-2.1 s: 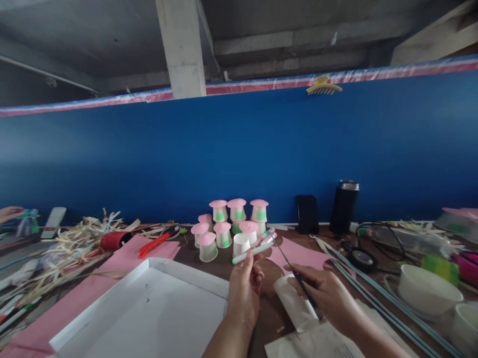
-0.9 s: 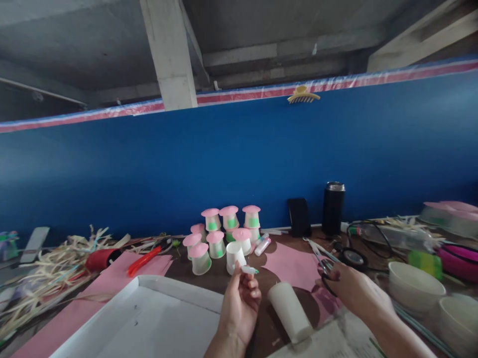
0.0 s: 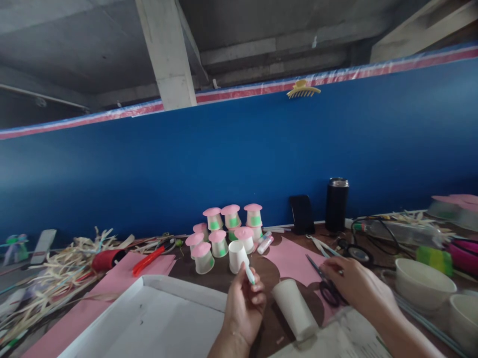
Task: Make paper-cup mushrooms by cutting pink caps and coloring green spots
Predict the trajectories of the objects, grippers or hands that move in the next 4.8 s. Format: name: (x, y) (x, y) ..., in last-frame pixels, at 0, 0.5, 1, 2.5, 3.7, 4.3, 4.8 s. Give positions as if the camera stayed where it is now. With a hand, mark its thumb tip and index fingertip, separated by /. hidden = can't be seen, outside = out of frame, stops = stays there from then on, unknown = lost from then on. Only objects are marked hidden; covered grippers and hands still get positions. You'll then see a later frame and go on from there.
black-handled scissors: (323, 279) (311, 264) stops
white marker with green end: (249, 272) (279, 282) (321, 255) (353, 279) (326, 293) (330, 298) (330, 297)
white paper cup: (295, 309) (295, 309) (301, 306) (270, 268) (265, 263) (273, 264) (271, 263)
left hand: (246, 265)/(252, 270) (281, 283)/(290, 285) (290, 296)/(284, 276) (257, 269)/(259, 272) (271, 275)/(275, 287) (277, 287)/(280, 287) (274, 285)/(273, 283)
right hand: (323, 266)/(322, 268) (290, 298)/(308, 325) (321, 253)/(315, 266) (329, 264)/(329, 247) (304, 284)/(298, 266) (307, 285)/(301, 266) (307, 284)/(302, 267)

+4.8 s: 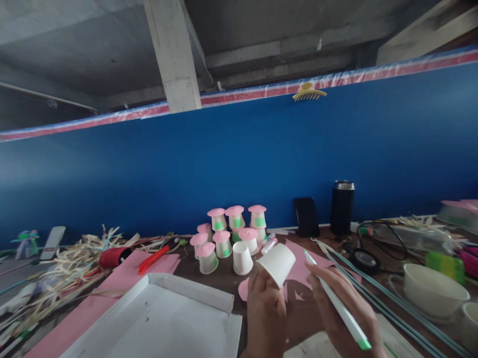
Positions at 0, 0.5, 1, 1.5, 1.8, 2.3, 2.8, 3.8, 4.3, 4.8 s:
white marker with green end: (337, 300) (336, 300) (332, 297) (334, 299) (332, 297) (315, 294) (312, 290) stops
left hand: (279, 287)/(278, 284) (280, 284)/(281, 289) (269, 274)/(268, 275) unknown
right hand: (313, 286)/(308, 269) (314, 287)/(307, 269) (312, 286)/(303, 263) (311, 288)/(306, 265) (310, 289)/(303, 266) (297, 290)/(291, 277) (297, 287)/(291, 274) stops

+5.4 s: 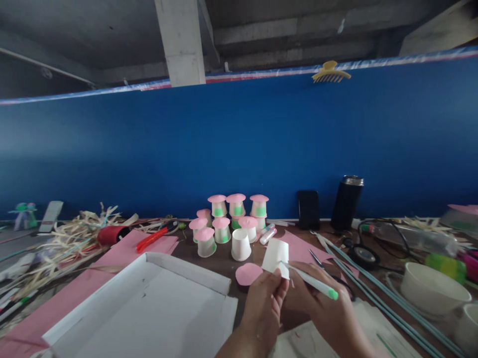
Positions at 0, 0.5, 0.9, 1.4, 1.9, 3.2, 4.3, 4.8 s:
left hand: (277, 270)/(279, 274) (275, 268)/(277, 272) (273, 269)/(274, 272) (272, 269)/(271, 273) (269, 268)/(269, 269) (272, 267)/(272, 268) (277, 270)/(277, 270) (276, 269)/(277, 269)

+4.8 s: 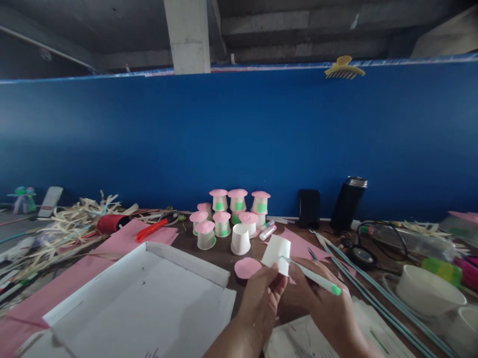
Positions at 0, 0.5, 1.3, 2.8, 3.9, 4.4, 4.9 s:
white marker with green end: (313, 276) (310, 278) (303, 282) (326, 277) (324, 275) (322, 274) (319, 273)
right hand: (296, 270)/(291, 261) (294, 273)/(288, 264) (287, 278)/(282, 272) (304, 266)/(298, 258) (303, 267)/(298, 261) stops

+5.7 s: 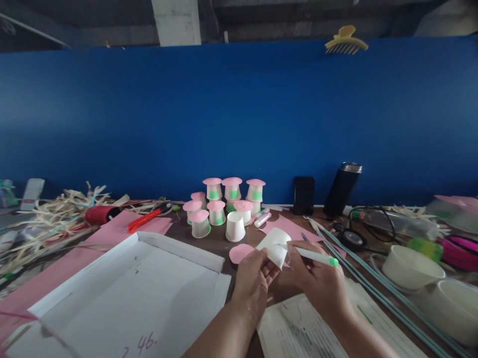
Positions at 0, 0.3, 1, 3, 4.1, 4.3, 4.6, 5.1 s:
white marker with green end: (309, 255) (309, 255) (309, 255) (331, 252) (318, 251) (312, 246) (343, 243) (327, 265)
right hand: (291, 249)/(287, 247) (291, 249)/(287, 247) (292, 249)/(287, 247) (311, 241)/(307, 229) (304, 235)/(281, 235) (298, 236)/(286, 230) (322, 235)/(316, 226) (303, 258)/(295, 248)

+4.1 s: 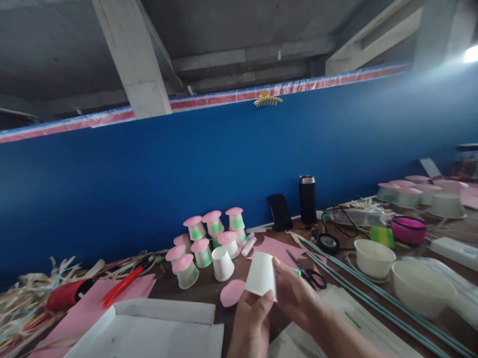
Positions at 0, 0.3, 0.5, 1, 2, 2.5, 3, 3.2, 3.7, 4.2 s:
white marker with green end: (290, 270) (287, 264) (308, 255) (296, 281) (291, 278) (290, 276) stops
left hand: (269, 291)/(268, 269) (269, 289)/(266, 273) (265, 284)/(258, 269) (266, 288)/(261, 265) unknown
right hand: (276, 257)/(258, 263) (273, 259)/(264, 255) (290, 252)/(286, 244) (277, 281)/(269, 273) (274, 278)/(267, 275) (275, 277)/(269, 276) (274, 278)/(268, 277) (273, 278)/(267, 276) (273, 277)/(267, 279) (273, 276)/(268, 280)

